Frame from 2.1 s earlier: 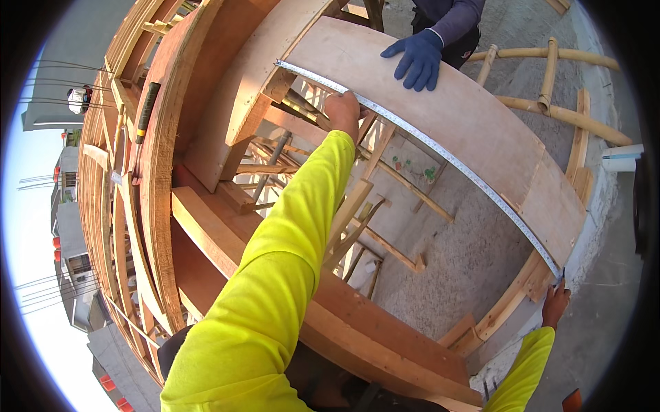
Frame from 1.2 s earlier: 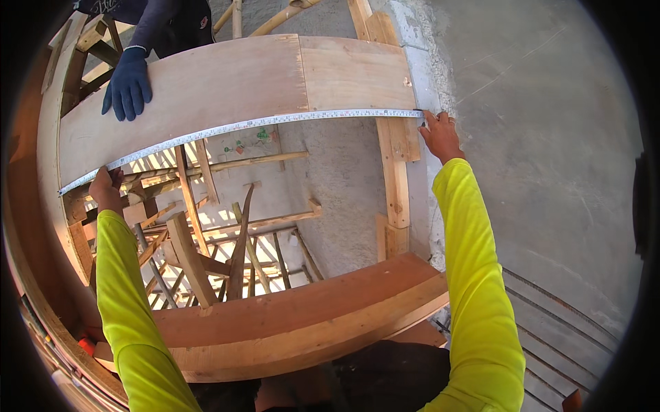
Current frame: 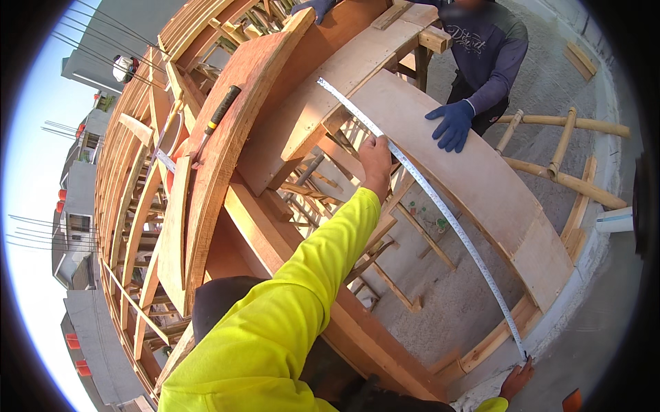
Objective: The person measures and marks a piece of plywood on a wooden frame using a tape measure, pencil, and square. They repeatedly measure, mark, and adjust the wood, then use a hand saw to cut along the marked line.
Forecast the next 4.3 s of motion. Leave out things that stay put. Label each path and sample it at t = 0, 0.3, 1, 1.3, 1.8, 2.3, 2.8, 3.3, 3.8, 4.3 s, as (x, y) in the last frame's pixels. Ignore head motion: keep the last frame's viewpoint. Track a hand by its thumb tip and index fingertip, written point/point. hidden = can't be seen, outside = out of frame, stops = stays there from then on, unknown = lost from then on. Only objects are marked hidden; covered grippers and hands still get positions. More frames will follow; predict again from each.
white and orange tape measure: (524, 363) (510, 377) outside outside (485, 407) outside outside (497, 411) outside outside
claw hammer with black and yellow grip: (213, 122) (213, 122) (213, 122) (213, 122) (213, 122) (213, 122) (213, 122) (230, 120) (297, 371) outside
small narrow plywood offcut: (175, 221) (175, 221) (175, 221) (175, 221) (191, 219) (251, 251) (250, 244) stops
left hand: (383, 135)/(389, 139) (372, 112)/(381, 119) (218, 230)/(230, 236) (234, 324)/(245, 311) (209, 258)/(182, 234) (272, 287)/(242, 253) (213, 239)/(217, 234) (222, 146)/(219, 143) (237, 301)/(237, 289) outside
right hand: (519, 367)/(531, 357) (509, 367)/(520, 355) (531, 394)/(547, 366) (437, 404)/(443, 371) outside/(500, 385) outside outside/(482, 408) outside/(509, 395) unknown

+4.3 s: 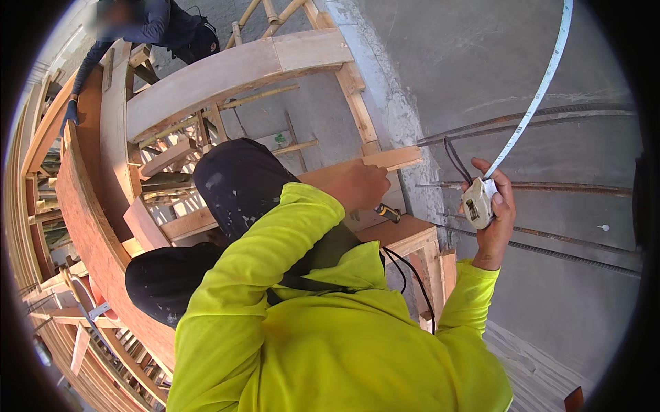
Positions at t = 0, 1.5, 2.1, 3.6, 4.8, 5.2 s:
white and orange tape measure: (478, 202) (157, 168) (139, 179) (127, 260) (117, 180) (137, 119)
small narrow plywood offcut: (145, 225) (162, 330) (138, 373) stops
large reddish plywood panel with batten: (98, 247) (98, 247) (118, 279) (118, 305) (123, 266) (120, 240)
left hand: (374, 198)/(374, 189) (211, 317)/(219, 319) (148, 294)/(152, 284) (141, 322)/(141, 307) (136, 303)/(136, 305) (128, 183)/(123, 178)
right hand: (499, 192)/(486, 166) (142, 160)/(140, 152) (122, 166)/(120, 165) (128, 269)/(125, 267) (128, 171)/(120, 177) (143, 116)/(133, 120)

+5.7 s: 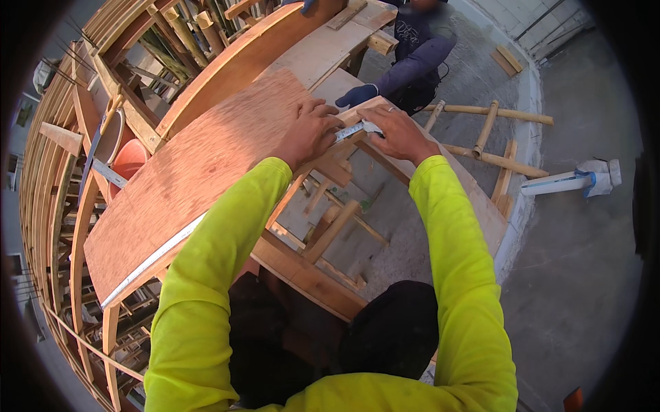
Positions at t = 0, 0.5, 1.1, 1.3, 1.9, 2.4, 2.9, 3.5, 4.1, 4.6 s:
white and orange tape measure: (371, 128) (373, 128) (381, 126) (379, 128) (382, 129) (385, 129) (386, 129) (383, 128) (387, 130) (386, 134)
orange carpenter pencil: hidden hidden hidden hidden (478, 186) (384, 146) (379, 142) (370, 138) (371, 138) (412, 105)
left hand: (330, 137)/(339, 126) (344, 130)/(357, 121) (343, 130)/(359, 122) (341, 130)/(355, 121) (343, 129)/(358, 121) (346, 131)/(359, 123) (348, 130)/(362, 123) (349, 128)/(363, 122) (352, 129)/(368, 124) (349, 129)/(355, 125)
right hand: (372, 133)/(361, 112) (371, 136)/(372, 108) (379, 138)/(394, 106) (509, 167)/(499, 125) (447, 213)/(461, 202) (394, 158)/(394, 152) (387, 152)/(389, 145) (379, 150)/(382, 146) (381, 152)/(385, 149) (406, 145)/(407, 126)

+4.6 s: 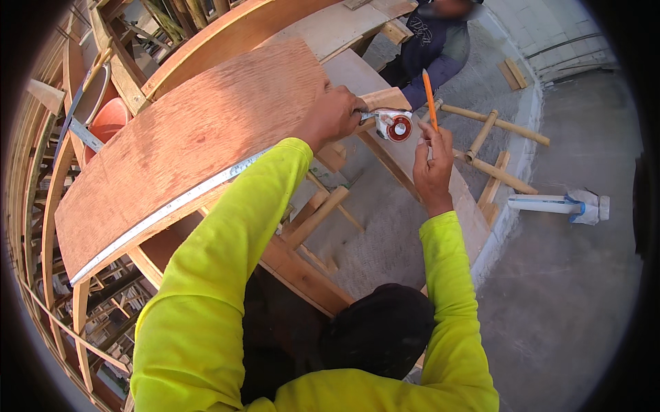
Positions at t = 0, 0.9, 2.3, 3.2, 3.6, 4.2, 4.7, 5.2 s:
white and orange tape measure: (394, 126) (232, 172) (224, 171) (223, 171) (254, 170) (230, 238) (197, 220) (165, 185)
large reddish plywood panel with batten: (191, 144) (191, 147) (204, 138) (201, 139) (144, 178) stops
orange carpenter pencil: (430, 103) (405, 132) (412, 107) (410, 107) (262, 181) (242, 259) (210, 230) (172, 191)
left hand: (356, 114)/(362, 111) (204, 173)/(206, 164) (195, 166)/(196, 161) (193, 164)/(195, 161) (227, 168)/(226, 157) (187, 253)/(179, 242) (128, 211)/(124, 202) (86, 139)/(83, 143)
right hand: (416, 142)/(421, 123) (417, 163)/(407, 156) (379, 116)/(382, 115) (377, 108)/(377, 107) (239, 197)/(226, 144) (223, 268)/(198, 233) (190, 244)/(175, 204) (151, 203)/(152, 168)

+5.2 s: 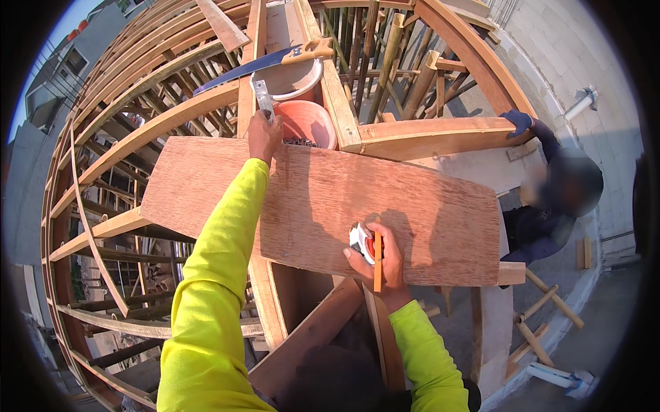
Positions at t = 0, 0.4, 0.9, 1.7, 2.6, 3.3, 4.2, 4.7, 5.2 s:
white and orange tape measure: (363, 243) (355, 156) (315, 136) stops
large reddish plywood panel with batten: (320, 209) (320, 209) (320, 209) (320, 209) (384, 212) (398, 214) (429, 234) stops
orange carpenter pencil: (378, 260) (370, 163) (432, 224) (477, 361) (490, 305) (500, 308) (517, 304) stops
steel try square with red handle: (264, 101) (277, 96) (253, 68) (493, 290) (501, 270) (518, 269) (506, 265) stops
left hand: (278, 115)/(268, 113) (283, 114)/(266, 115) (256, 72)/(252, 71) (519, 232)/(514, 228) (488, 269)/(498, 255) (507, 252)/(511, 233) (503, 257)/(508, 237) stops
right hand: (347, 251)/(369, 225) (338, 154)/(350, 151) (412, 207)/(414, 193) (476, 346)/(498, 340) (485, 292)/(479, 298) (504, 303)/(510, 298) (513, 291)/(507, 297) stops

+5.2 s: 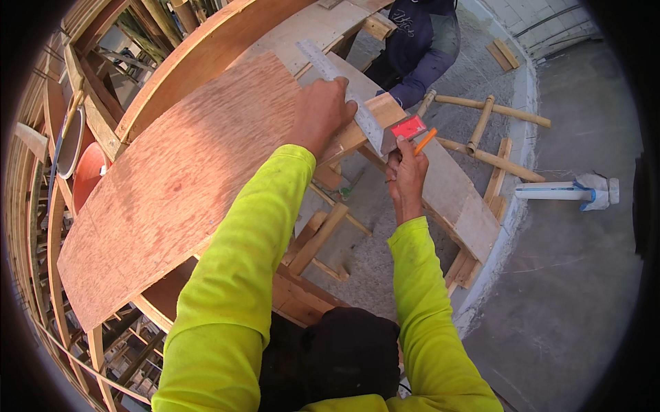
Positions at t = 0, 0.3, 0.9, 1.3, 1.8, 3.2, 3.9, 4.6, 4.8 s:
orange carpenter pencil: (424, 142) (423, 139) (425, 140) (423, 137) (427, 137) (429, 135) (454, 167) (397, 153) (392, 149)
left hand: (350, 102)/(342, 82) (350, 101)/(349, 83) (351, 102)/(351, 84) (348, 99)/(349, 82) (352, 99)/(361, 88) (357, 99)/(359, 96) stops
right hand: (401, 135)/(400, 142) (400, 131)/(399, 140) (400, 132)/(400, 141) (400, 131)/(403, 143) (402, 132)/(404, 143) (406, 131)/(406, 143) (463, 145)/(441, 147) (377, 143)/(376, 137) (372, 140)/(372, 134)

